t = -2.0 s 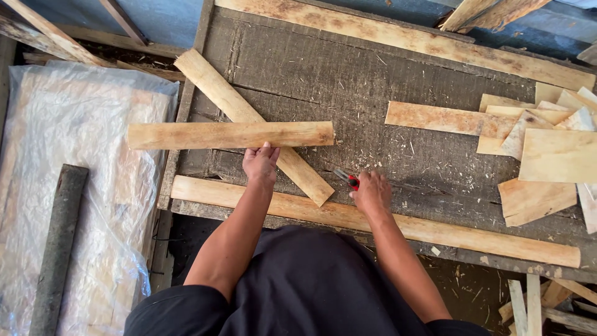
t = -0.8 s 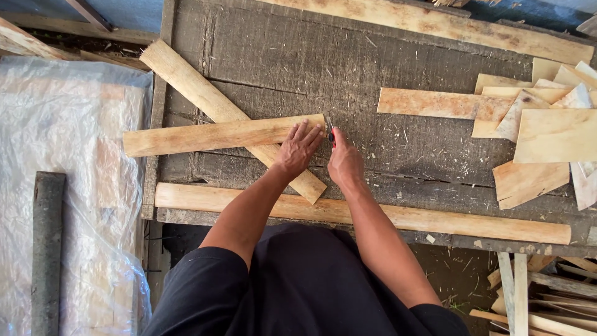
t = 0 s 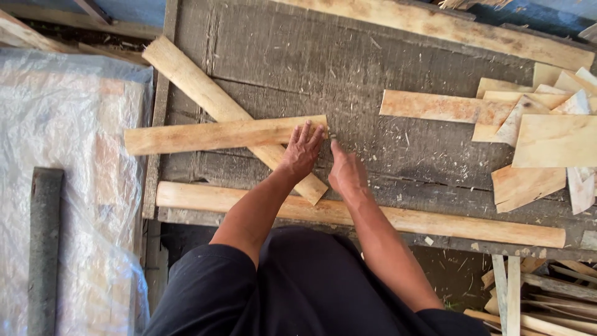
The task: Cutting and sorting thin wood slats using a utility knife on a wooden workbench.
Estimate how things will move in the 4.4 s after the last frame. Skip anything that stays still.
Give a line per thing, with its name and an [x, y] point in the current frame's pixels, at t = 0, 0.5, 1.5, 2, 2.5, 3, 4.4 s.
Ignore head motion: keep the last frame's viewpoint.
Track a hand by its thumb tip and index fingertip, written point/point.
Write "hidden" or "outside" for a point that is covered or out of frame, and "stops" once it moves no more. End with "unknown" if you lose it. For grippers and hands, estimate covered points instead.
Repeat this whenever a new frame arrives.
red utility knife: [329, 140] [328, 136] [337, 142] [355, 151] [370, 160] [372, 171] [372, 171]
golden wood slat: [226, 134] [226, 140] [226, 140] [227, 139] [233, 139] [239, 138] [268, 150]
long pale wood slat: [231, 117] [231, 117] [231, 117] [231, 117] [231, 117] [238, 123] [413, 116]
left hand: [311, 159]/[321, 137] [307, 158]/[322, 137] [310, 158]/[322, 138] [310, 159]/[321, 139] [303, 150]/[317, 130] [242, 154]/[242, 124] [262, 159]/[277, 136]
right hand: [338, 165]/[333, 144] [336, 148]/[336, 130] [341, 153]/[343, 132] [336, 156]/[334, 139] [370, 168]/[377, 168] [301, 201]/[316, 175] [389, 158]/[387, 150]

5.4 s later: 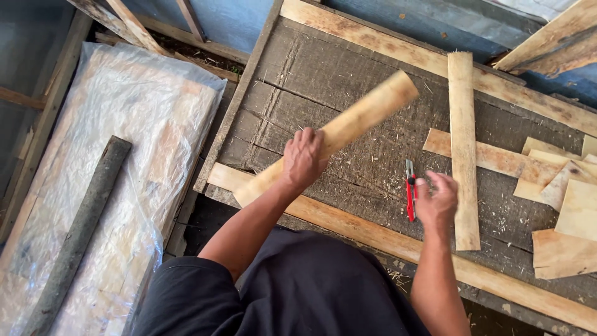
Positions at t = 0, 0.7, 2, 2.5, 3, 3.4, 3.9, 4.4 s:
golden wood slat: [326, 139] [268, 111] [256, 91] [256, 94] [252, 91] [251, 93] [254, 90] [256, 96]
left hand: [321, 158]/[319, 134] [283, 118]/[262, 104] [243, 199]/[232, 181] [244, 197]/[230, 176] [242, 195]/[228, 176] [237, 193]/[224, 175] stops
right hand: [419, 182]/[426, 174] [273, 152]/[275, 147] [261, 137]/[265, 133] [259, 139]/[264, 136] [269, 102]/[276, 91] [267, 74]/[280, 46] [269, 71]/[285, 43] [264, 79]/[283, 53]

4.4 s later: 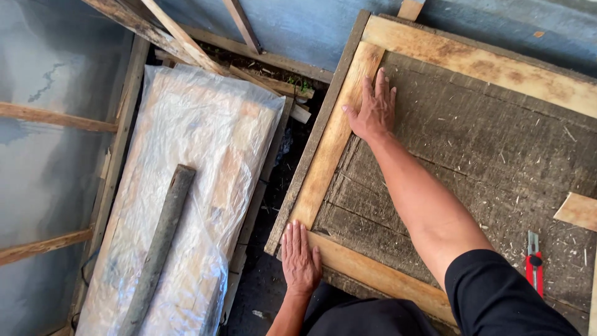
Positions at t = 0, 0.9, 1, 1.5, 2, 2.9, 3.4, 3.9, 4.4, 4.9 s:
red utility knife: [534, 266] [534, 266] [534, 266] [505, 251] [572, 269] outside outside outside outside outside
left hand: [316, 246]/[300, 224] [312, 245]/[297, 225] [313, 244]/[295, 224] [321, 246]/[301, 226] [430, 282]/[429, 256] [457, 300]/[461, 268] [461, 300]/[464, 269] [465, 305]/[462, 275] [466, 307]/[460, 278] [482, 308]/[474, 280]
right hand: [343, 109]/[367, 75] [347, 170]/[370, 143] [379, 192]/[402, 167] [493, 260]/[513, 257] [555, 272]/[572, 272] outside outside outside outside outside

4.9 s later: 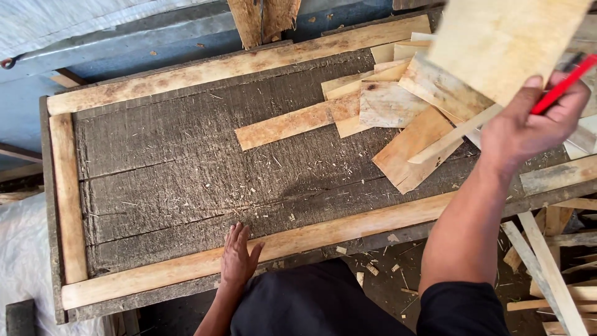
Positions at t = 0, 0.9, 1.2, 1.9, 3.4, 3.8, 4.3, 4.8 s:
red utility knife: [562, 86] [369, 112] [360, 113] [316, 126] [389, 156] [344, 181] [321, 183] [337, 168]
large pale veneer sheet: [508, 37] [256, 182] [260, 195] [269, 190] [255, 186] [210, 189] [196, 187] [167, 155]
stained veneer sheet with a knot: [394, 105] [394, 105] [397, 100] [356, 100] [311, 141] [262, 181] [236, 185] [204, 187]
left hand: [261, 242]/[245, 225] [234, 208]/[232, 205] [236, 218]/[233, 215] [245, 214]/[245, 211] [244, 206]/[240, 201] [246, 203]/[241, 198] [234, 200]/[232, 198] [198, 188]/[201, 188]
right hand: [527, 83]/[534, 81] [367, 131]/[379, 115] [377, 125]/[366, 104] [328, 122]/[331, 118] [376, 153]/[377, 156] [330, 178]/[331, 180] [308, 193]/[321, 182] [336, 177]/[346, 167]

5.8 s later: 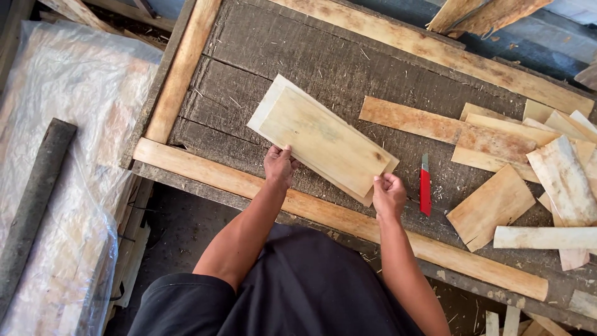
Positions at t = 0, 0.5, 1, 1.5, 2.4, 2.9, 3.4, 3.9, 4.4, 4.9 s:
long pale wood slat: [560, 238] [560, 238] [560, 238] [560, 238] [560, 238] [560, 238] [560, 238] [573, 239] [554, 238] [554, 238]
large pale veneer sheet: [267, 105] [309, 118] [310, 115] [332, 198] [347, 204] [301, 145] [304, 151] [318, 139] [328, 94] [305, 100]
stained veneer sheet with a knot: [325, 141] [302, 144] [299, 142] [300, 132] [308, 137] [377, 158] [402, 170] stops
short orange-brown veneer sheet: [491, 207] [491, 207] [491, 207] [491, 207] [491, 207] [491, 207] [491, 207] [491, 207] [509, 210] [484, 167]
left hand: [289, 144]/[288, 146] [278, 144]/[279, 144] [277, 144]/[279, 144] [275, 130]/[279, 132] [283, 138]/[285, 137] [274, 150]/[273, 147] [278, 157]/[276, 154] [294, 153]/[291, 151] [308, 132]/[307, 135] [268, 96]/[267, 91]
right hand: [374, 178]/[385, 175] [346, 185]/[348, 186] [342, 185]/[346, 186] [345, 181]/[346, 184] [363, 175]/[365, 174] [425, 189]/[429, 184] [474, 207]/[496, 200] [492, 216]/[530, 180] [556, 189]/[553, 187] [545, 130]/[538, 126]

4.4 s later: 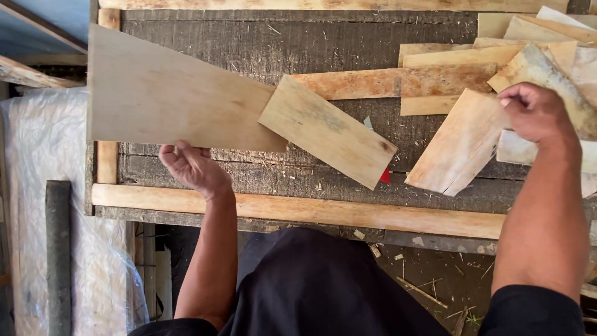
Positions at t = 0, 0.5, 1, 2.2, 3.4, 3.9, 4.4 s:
large pale veneer sheet: [182, 98] [189, 106] [197, 71] [209, 71] [207, 68] [205, 69] [197, 67]
short orange-brown veneer sheet: [459, 142] [358, 119] [224, 132] [231, 125] [228, 123] stops
left hand: [177, 143]/[179, 146] [150, 116]/[148, 111] [181, 107]/[185, 99] [200, 117]/[196, 108] [203, 117]/[197, 113] [204, 120]/[197, 116] [202, 122]/[187, 112]
right hand: [502, 102]/[501, 101] [402, 56]/[389, 55] [205, 82]/[204, 82] [251, 126]/[255, 115] stops

